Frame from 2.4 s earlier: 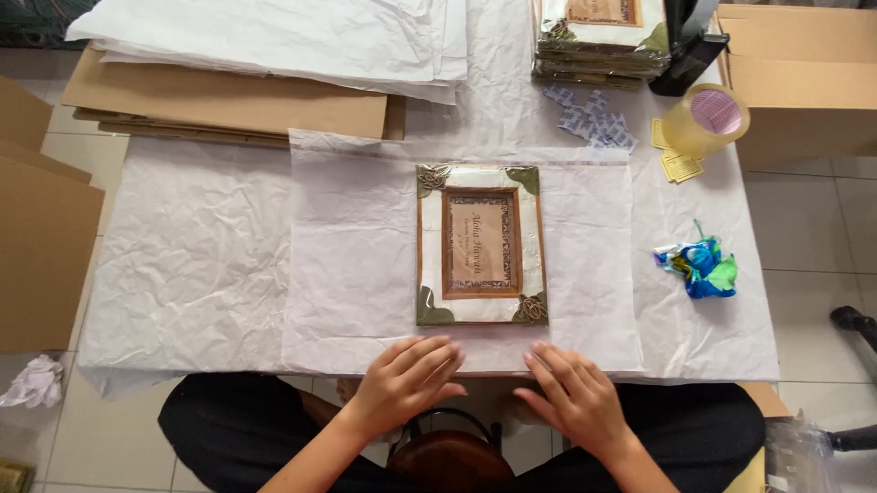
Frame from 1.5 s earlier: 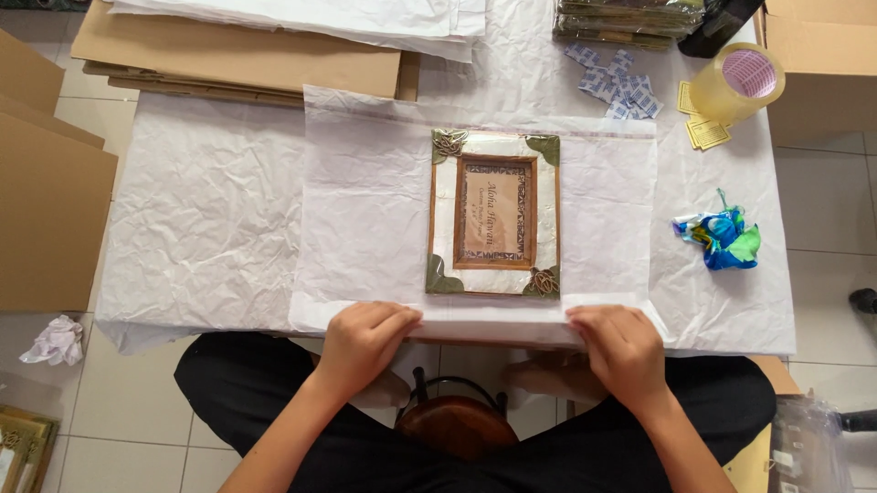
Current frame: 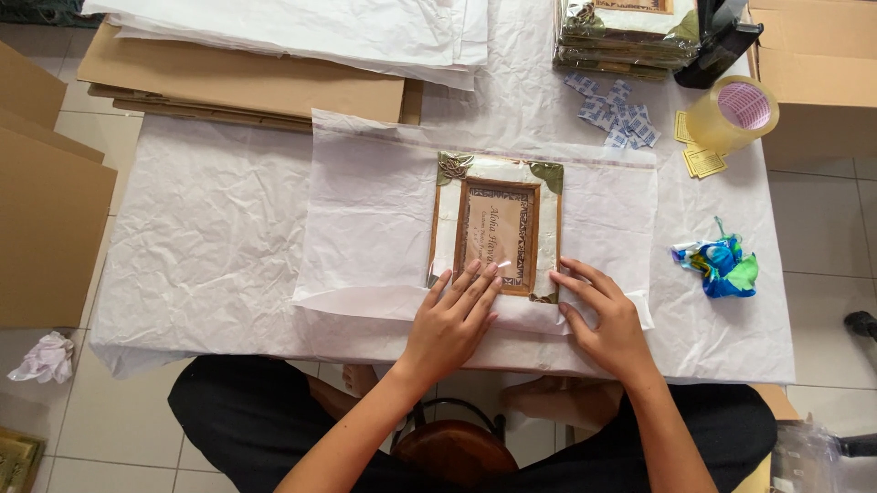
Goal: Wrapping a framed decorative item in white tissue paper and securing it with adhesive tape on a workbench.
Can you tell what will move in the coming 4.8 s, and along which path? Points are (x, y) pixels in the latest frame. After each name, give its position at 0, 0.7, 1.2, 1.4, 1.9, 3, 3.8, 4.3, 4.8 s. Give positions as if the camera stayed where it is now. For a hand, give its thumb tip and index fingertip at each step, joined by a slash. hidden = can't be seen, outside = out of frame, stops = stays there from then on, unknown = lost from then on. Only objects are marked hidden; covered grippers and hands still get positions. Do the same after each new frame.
left hand: (497, 313)/(504, 280) (499, 320)/(503, 286) (492, 332)/(492, 318) (490, 331)/(487, 324) (467, 327)/(455, 313) (492, 335)/(498, 300) (481, 332)/(496, 301) (474, 331)/(498, 300) (478, 312)/(493, 285)
right hand: (561, 303)/(547, 272) (499, 323)/(506, 266) (505, 332)/(514, 283) (505, 335)/(514, 286) (515, 334)/(526, 306) (526, 269)/(525, 254) (500, 155)/(494, 156) (491, 180)/(486, 172) (476, 200)/(489, 179)

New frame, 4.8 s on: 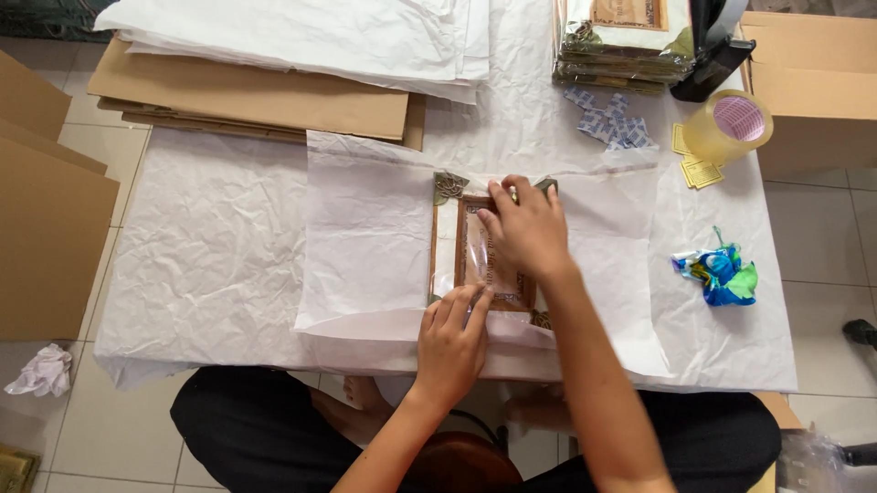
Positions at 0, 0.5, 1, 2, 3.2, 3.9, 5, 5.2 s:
left hand: (481, 319)/(495, 292) (454, 243)/(470, 213) (406, 173)/(410, 171) (498, 197)/(496, 164) unknown
right hand: (477, 209)/(490, 187) (478, 209)/(493, 185) (480, 205)/(490, 183) (492, 207)/(497, 188) (636, 187)/(638, 183) (552, 203)/(568, 174) (600, 169)/(598, 170) (617, 182)/(616, 175)

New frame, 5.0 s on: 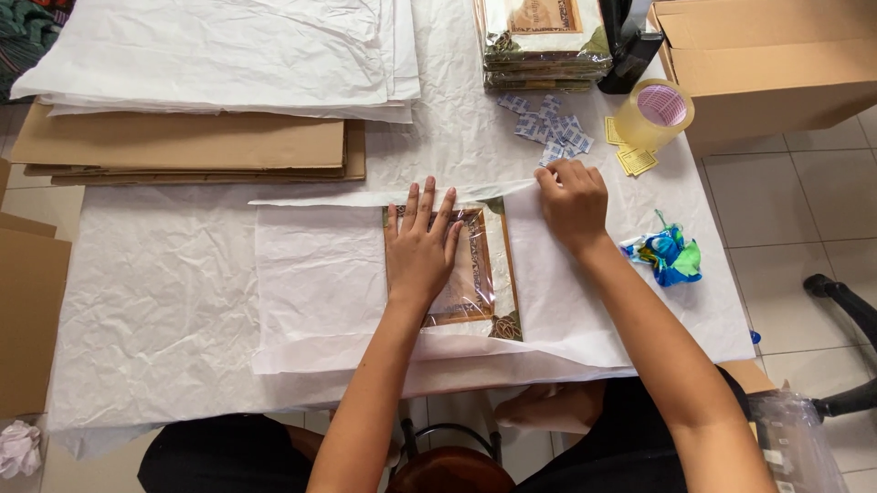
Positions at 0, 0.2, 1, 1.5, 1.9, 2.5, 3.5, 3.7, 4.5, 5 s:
right hand: (543, 174)/(541, 176) (563, 184)/(559, 179) (527, 213)/(534, 177) (534, 182)/(528, 180) (590, 181)/(581, 183) (469, 326)/(486, 278) (597, 328)/(608, 327) (591, 320)/(620, 320) (586, 326)/(638, 310) (594, 332)/(621, 344)

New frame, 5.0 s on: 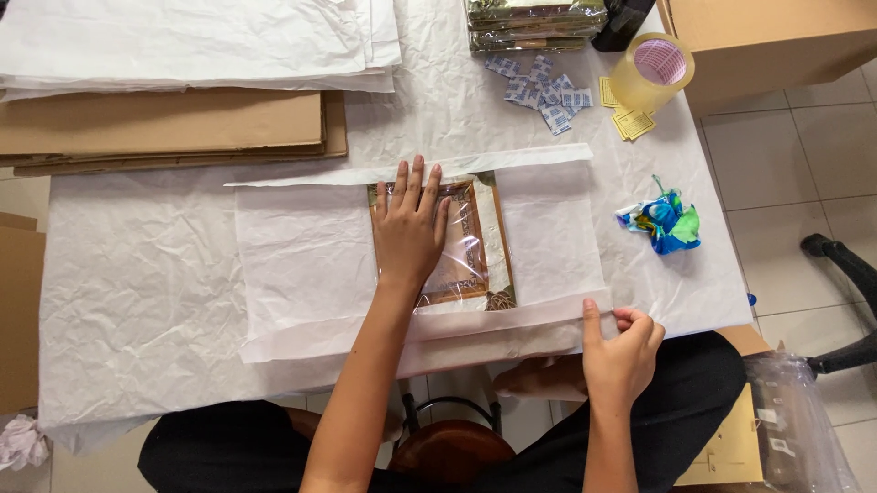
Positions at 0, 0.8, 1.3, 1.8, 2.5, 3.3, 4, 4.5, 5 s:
white tissue paper sheet: (418, 251) (417, 251) (418, 252) (421, 251) (424, 252) (420, 258) (401, 259) (389, 260) (403, 264)
left hand: (447, 201)/(438, 166) (447, 201)/(439, 168) (449, 202)/(440, 169) (449, 201)/(440, 171) (475, 156)/(479, 146) (492, 155)/(505, 155) (470, 150)/(485, 156) (402, 125)/(430, 125) (433, 96)/(433, 84)
right hand: (589, 304)/(617, 315) (607, 299)/(616, 305) (587, 303)/(606, 300) (579, 307)/(589, 297) (532, 316)/(556, 302) (532, 308)/(547, 297) (512, 318)/(489, 301) (503, 314)/(482, 301) (547, 305)/(554, 297)

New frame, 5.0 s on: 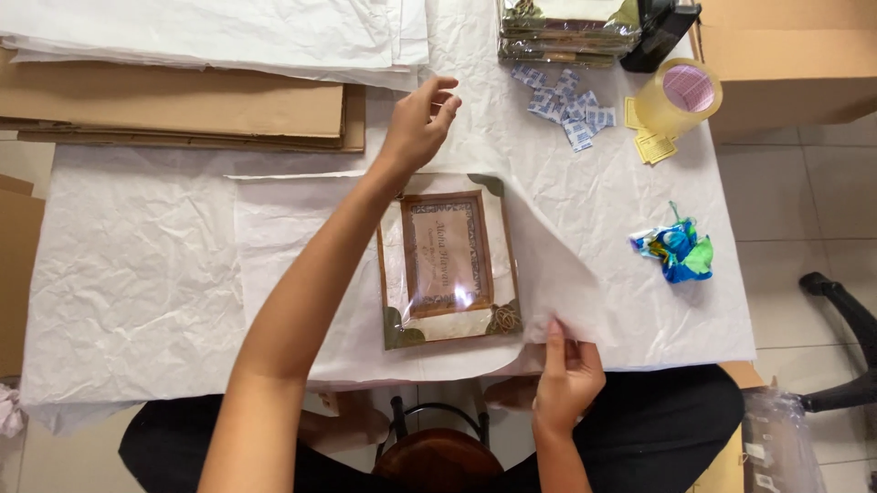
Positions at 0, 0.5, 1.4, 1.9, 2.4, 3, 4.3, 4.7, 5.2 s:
white tissue paper sheet: (411, 268) (428, 267) (430, 268) (423, 269) (425, 273) (423, 270) (399, 269) (393, 266) (405, 257)
left hand: (458, 100)/(459, 88) (512, 164)/(518, 160) (545, 164)/(545, 157) (547, 154)/(554, 138) (519, 172)/(523, 141) (518, 182)/(530, 158) (474, 143)/(473, 157) (479, 148)/(488, 156) (481, 150)/(489, 154)
right hand: (555, 325)/(562, 317) (585, 327)/(591, 326) (588, 319)/(591, 324) (670, 277)/(700, 263) (531, 189)/(536, 157) (573, 172)/(591, 158) (464, 170)/(457, 158) (522, 361)/(529, 325) (542, 326)/(548, 331)

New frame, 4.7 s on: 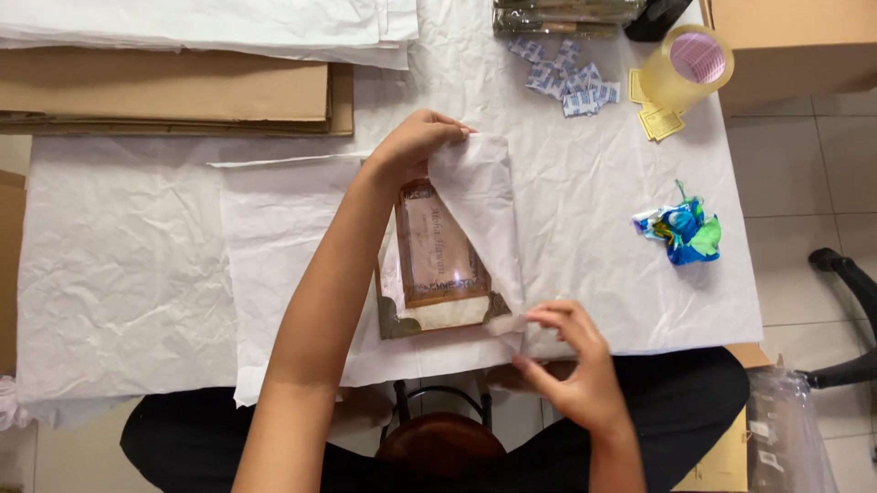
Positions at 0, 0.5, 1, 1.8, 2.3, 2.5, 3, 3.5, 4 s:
left hand: (470, 134)/(479, 141) (471, 136)/(481, 140) (478, 133)/(480, 141) (433, 345)/(429, 353) (425, 324)/(422, 321) (422, 327)/(428, 329) (458, 335)/(454, 312) (462, 325)/(462, 319) (393, 342)/(395, 347)
right hand: (516, 358)/(523, 321) (537, 320)/(543, 325) (526, 319)/(540, 332) (531, 325)/(539, 337) (517, 321)/(520, 332) (511, 323)/(507, 336) (503, 324)/(509, 331) (505, 325)/(500, 331) (491, 329)/(479, 332)

